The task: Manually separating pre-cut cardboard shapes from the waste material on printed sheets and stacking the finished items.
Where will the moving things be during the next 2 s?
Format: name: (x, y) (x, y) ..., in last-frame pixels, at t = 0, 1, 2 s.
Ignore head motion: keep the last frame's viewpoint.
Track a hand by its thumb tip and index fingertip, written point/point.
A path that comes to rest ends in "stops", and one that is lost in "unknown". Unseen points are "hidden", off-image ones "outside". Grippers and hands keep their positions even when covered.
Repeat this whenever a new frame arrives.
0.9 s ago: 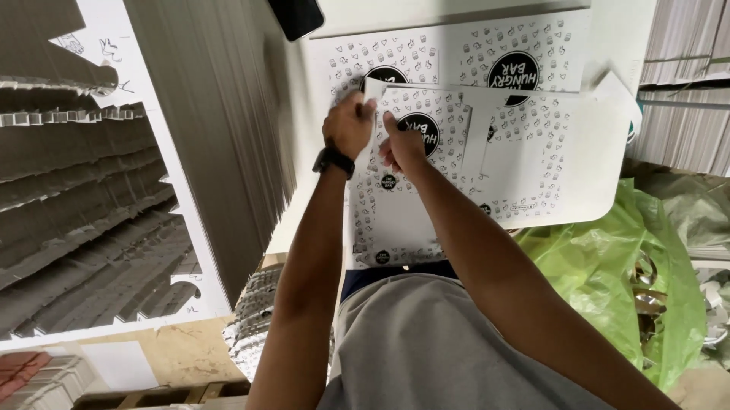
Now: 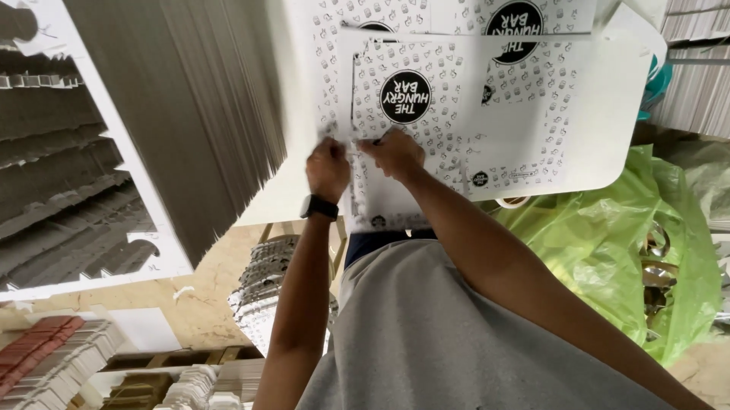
printed Hungry Bar cardboard cut-out: (407, 129) (410, 135) (416, 149)
white cardboard waste frame: (473, 66) (473, 73) (487, 76)
left hand: (340, 149)/(340, 152) (451, 178)/(452, 133) (468, 181)/(459, 143)
right hand: (361, 147)/(378, 167) (455, 136)/(467, 136) (476, 142)/(483, 135)

